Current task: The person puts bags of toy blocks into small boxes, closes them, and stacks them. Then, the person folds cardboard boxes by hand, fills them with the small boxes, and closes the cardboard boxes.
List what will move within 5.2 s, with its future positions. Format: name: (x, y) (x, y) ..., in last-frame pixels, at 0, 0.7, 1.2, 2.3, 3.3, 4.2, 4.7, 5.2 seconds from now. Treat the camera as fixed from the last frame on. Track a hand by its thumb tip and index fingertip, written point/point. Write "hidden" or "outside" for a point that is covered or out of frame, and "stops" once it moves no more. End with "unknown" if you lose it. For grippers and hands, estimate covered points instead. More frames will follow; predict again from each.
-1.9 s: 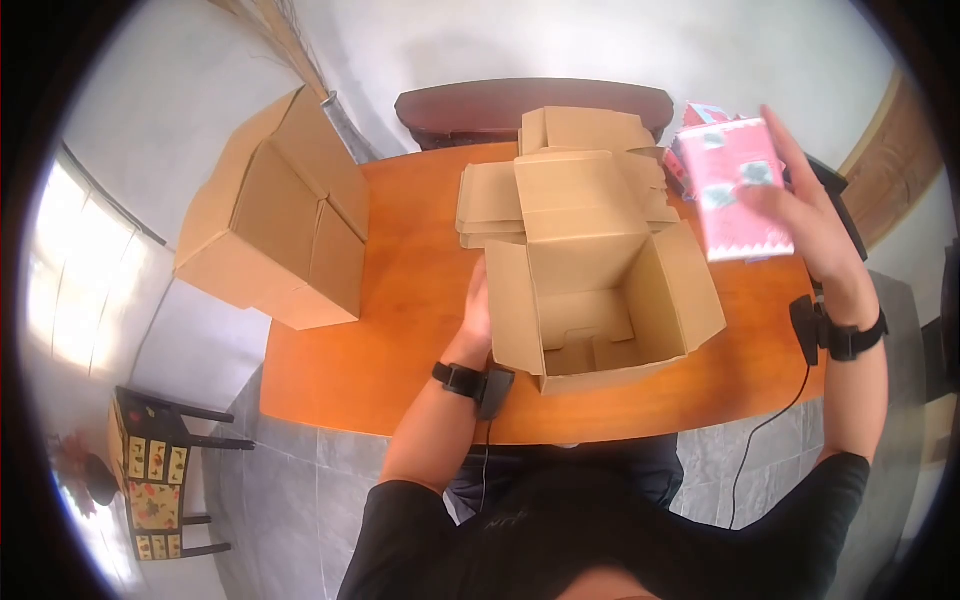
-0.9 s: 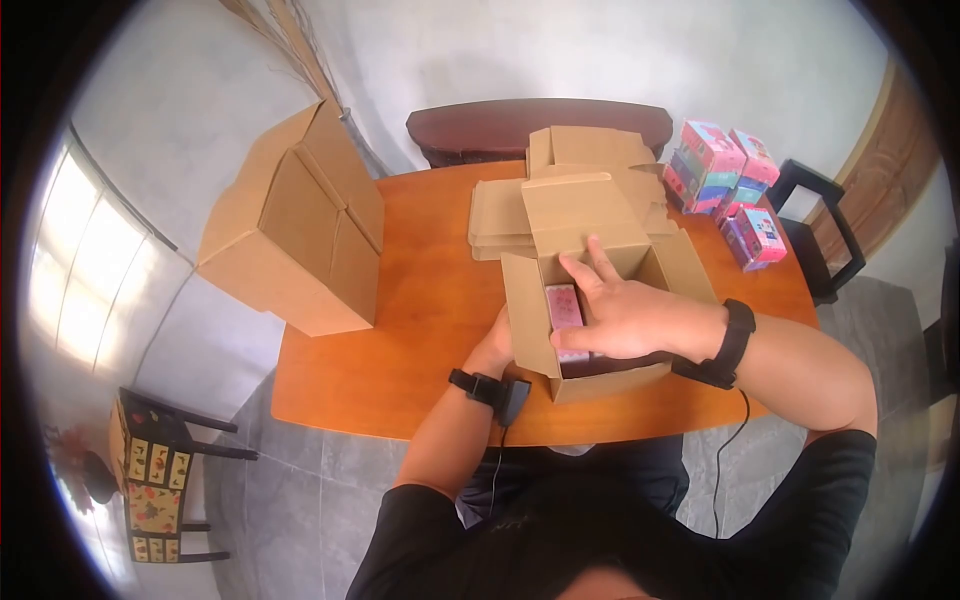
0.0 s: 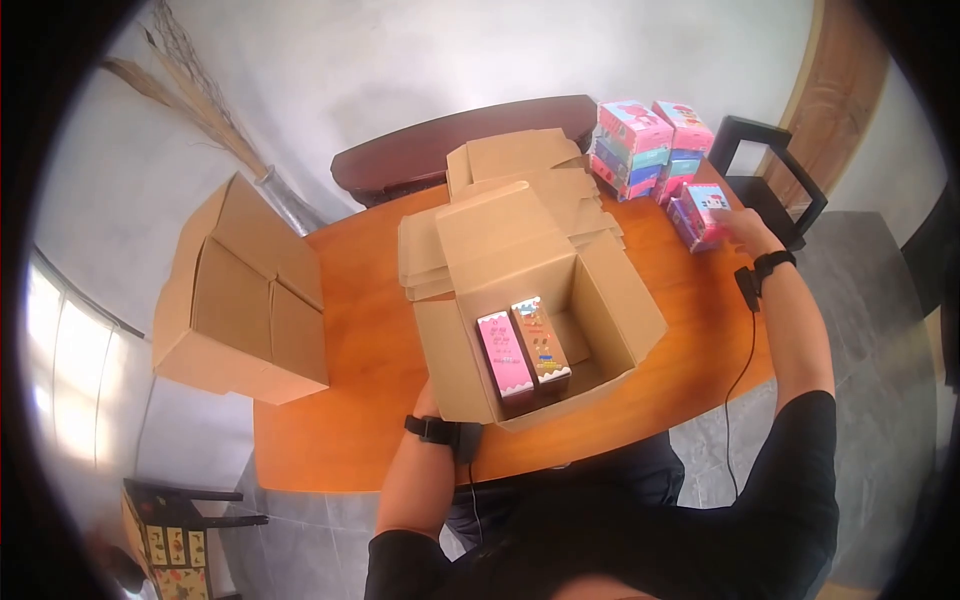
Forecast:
brown cardboard box: (533, 330) (537, 332) (541, 332) (539, 332) (552, 349) (543, 345) (543, 339) (524, 346)
pink and light blue toy box: (706, 208) (561, 313) (552, 341) hidden hidden hidden hidden hidden
purple toy box: (687, 226) (687, 226) (687, 226) (511, 345) hidden hidden hidden hidden
left hand: (489, 356)/(508, 314) (503, 293)/(509, 257) (475, 331)/(479, 288) (471, 332)/(468, 286) (508, 410)/(505, 351) (519, 426)/(526, 372) (526, 422)/(532, 376) (499, 445)/(458, 390)
right hand: (714, 213)/(722, 226) (600, 324)/(562, 281) (582, 313)/(573, 265) (525, 353)/(531, 282) (618, 395)/(580, 316) (619, 382)/(581, 338) (595, 419)/(540, 357) (598, 339)/(544, 336)

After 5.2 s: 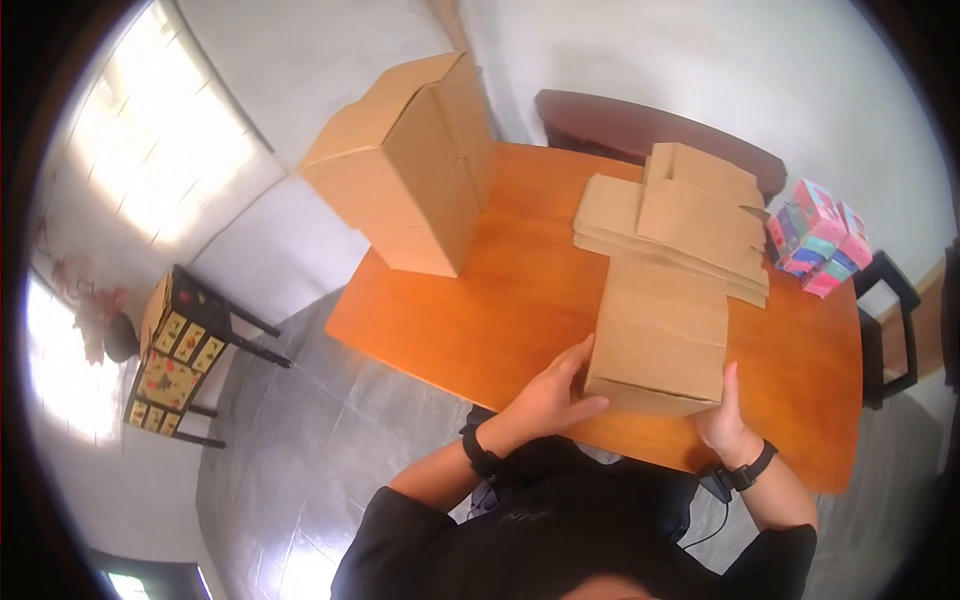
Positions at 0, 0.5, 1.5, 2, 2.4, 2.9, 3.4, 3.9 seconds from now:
brown cardboard box: (660, 337) (549, 192) (532, 154) stops
brown cardboard box: (687, 217) (687, 217) (687, 217) (687, 217) (701, 223) (700, 222) (695, 223) (713, 224)
left hand: (599, 409)/(591, 342) (514, 236)/(503, 197) (590, 210)/(578, 205) (645, 258)/(631, 219) (650, 257)/(635, 225) (650, 250)/(641, 226) (637, 241)/(628, 225) (627, 249)/(630, 247)
right hand: (731, 364)/(685, 338) (601, 200)/(589, 177) (751, 240)/(751, 234) (770, 281)/(768, 271) (761, 282)/(760, 272) (769, 285)/(768, 275) (772, 283)/(765, 278) (766, 284)/(773, 282)

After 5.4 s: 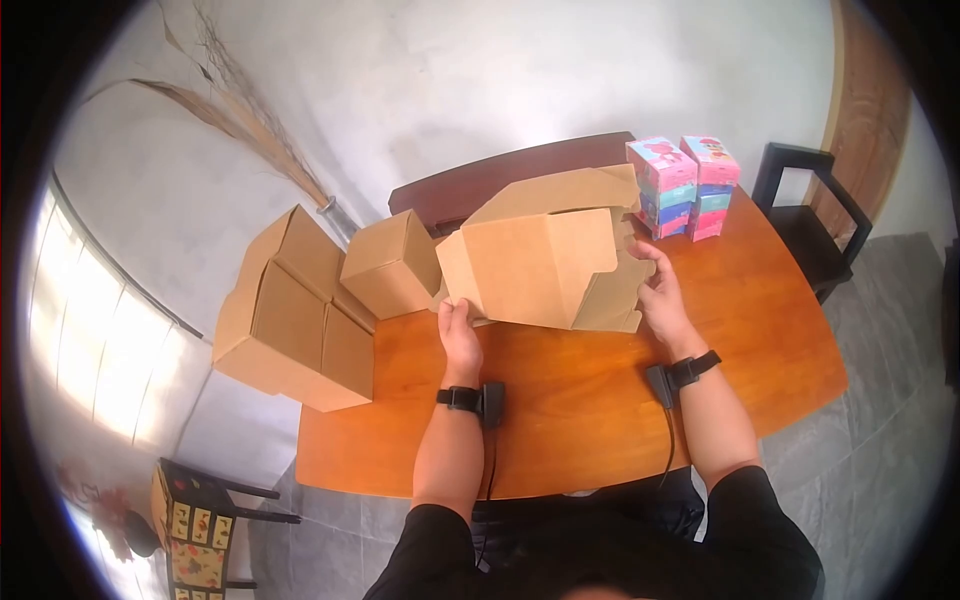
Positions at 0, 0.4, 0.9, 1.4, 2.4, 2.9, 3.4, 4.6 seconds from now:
brown cardboard box: (543, 255) (549, 251) (584, 271) (573, 297) (562, 357) (565, 349) (567, 352) (570, 366)
left hand: (460, 299)/(465, 292) (441, 295)/(449, 281) (473, 368)/(496, 348) (500, 384)/(502, 360) (481, 380)/(470, 342) (501, 391)/(471, 340) (495, 404)/(486, 358) (505, 407)/(500, 378)
right hand: (631, 285)/(637, 244) (615, 295)/(618, 245) (643, 364)/(629, 312) (618, 328)/(601, 307) (591, 370)/(590, 344) (596, 364)/(616, 302) (593, 353)/(571, 281) (553, 358)/(534, 318)

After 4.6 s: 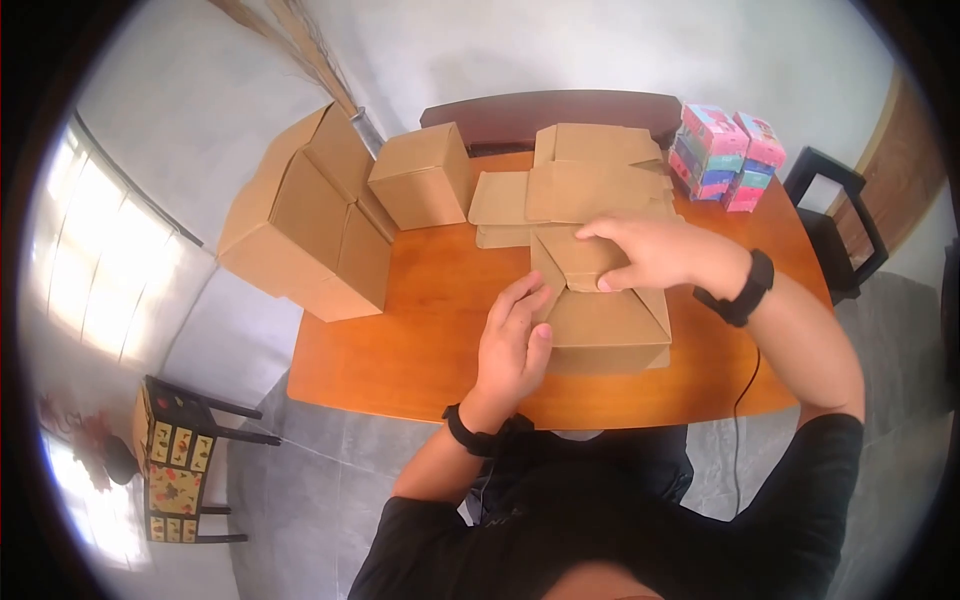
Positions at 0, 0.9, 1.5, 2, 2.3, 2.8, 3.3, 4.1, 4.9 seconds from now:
brown cardboard box: (600, 300) (602, 298) (603, 300) (606, 318) (593, 315) (609, 284) (599, 282) (603, 279) (593, 282)
left hand: (548, 323)/(545, 292) (544, 324)/(547, 292) (512, 298)/(522, 290) (503, 337)/(528, 303) (531, 329)/(527, 303) (543, 372)/(528, 298) (525, 321)/(486, 264) (552, 268)/(545, 221) (483, 242)/(524, 232)
right hand: (603, 280)/(586, 237) (607, 289)/(566, 225) (625, 235)/(611, 226) (701, 243)/(643, 246) (641, 313)/(643, 255) (714, 301)/(697, 230) (680, 299)/(687, 253) (656, 313)/(650, 248) (747, 146)/(726, 172)

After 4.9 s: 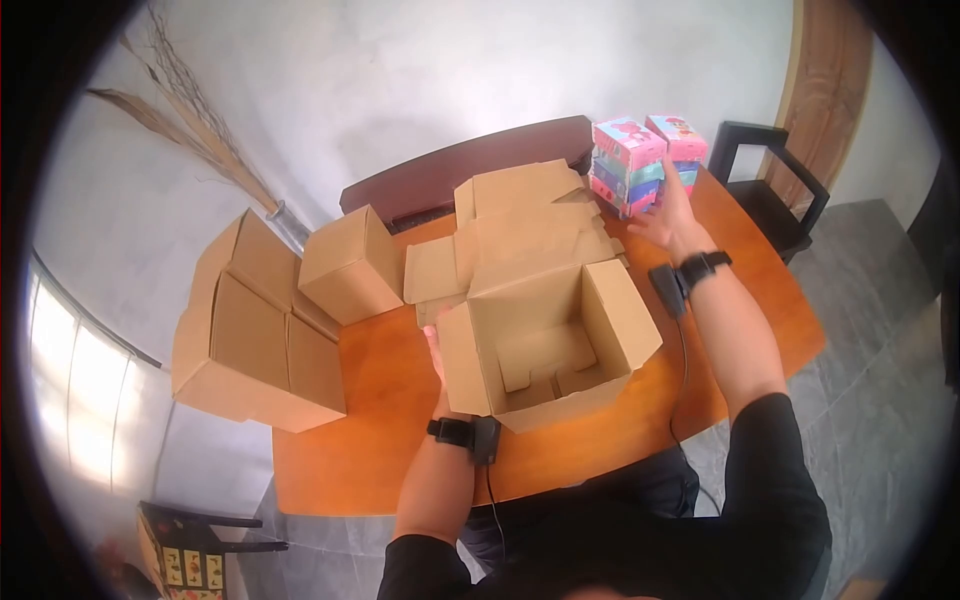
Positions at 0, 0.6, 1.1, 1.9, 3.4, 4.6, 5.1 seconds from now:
pair of pink and teal toy boxes: (627, 148) (623, 146) (626, 151) (687, 248) (540, 324) (518, 362) (518, 362)
dark blue toy box: (626, 181) (619, 178) (619, 185) (675, 282) hidden (655, 277) (668, 271)
left hand: (423, 328)/(462, 306) (429, 320)/(468, 300) (435, 319)/(471, 300) (446, 325)/(483, 314) (456, 325)/(480, 317) (486, 332)/(507, 317) (489, 334)/(508, 318)
right hand: (665, 152)/(650, 183) (642, 130)/(634, 136) (646, 137)/(635, 149) (716, 235)/(707, 238) (525, 325)/(532, 243) (606, 223)/(616, 190) (679, 276)/(689, 246)

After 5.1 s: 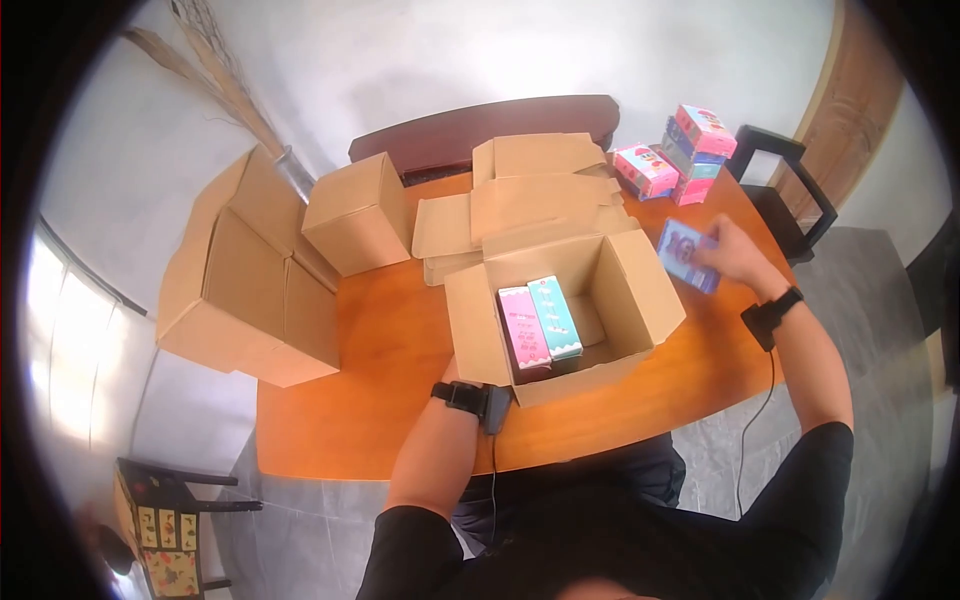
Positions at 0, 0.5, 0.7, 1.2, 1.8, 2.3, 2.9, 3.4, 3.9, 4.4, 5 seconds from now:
brown cardboard box: (564, 312) (550, 321) (554, 316) (554, 314) (559, 312) (559, 309) (554, 320) (555, 317) (564, 314) (570, 331) (575, 330)
dark blue toy box: (689, 255) (595, 278) (578, 285) (583, 306) (588, 314) (588, 314) (588, 314) (588, 314) (588, 314) hidden hidden
pink toy box with duck picture: (645, 168) (645, 168) (645, 168) (645, 168) (642, 161) (635, 156) (532, 276) (547, 329) (547, 329) hidden hidden
left hand: (504, 296)/(523, 282) (508, 271)/(522, 257) (508, 268)/(520, 251) (507, 274)/(520, 251) (505, 327)/(525, 294) (513, 335)/(536, 297) (519, 271)/(520, 241) (519, 271)/(518, 235) (506, 304)/(492, 247) (509, 355)/(514, 298) (538, 383)/(548, 357)
right hand: (699, 262)/(710, 235) (612, 296)/(586, 257) (598, 310)/(570, 279) (586, 342)/(578, 285) (639, 187)/(656, 166) (637, 178)/(656, 151) (545, 345)/(539, 263) (588, 355)/(569, 274) (624, 303)/(626, 235) (613, 381)/(600, 308) (631, 369)/(610, 336)

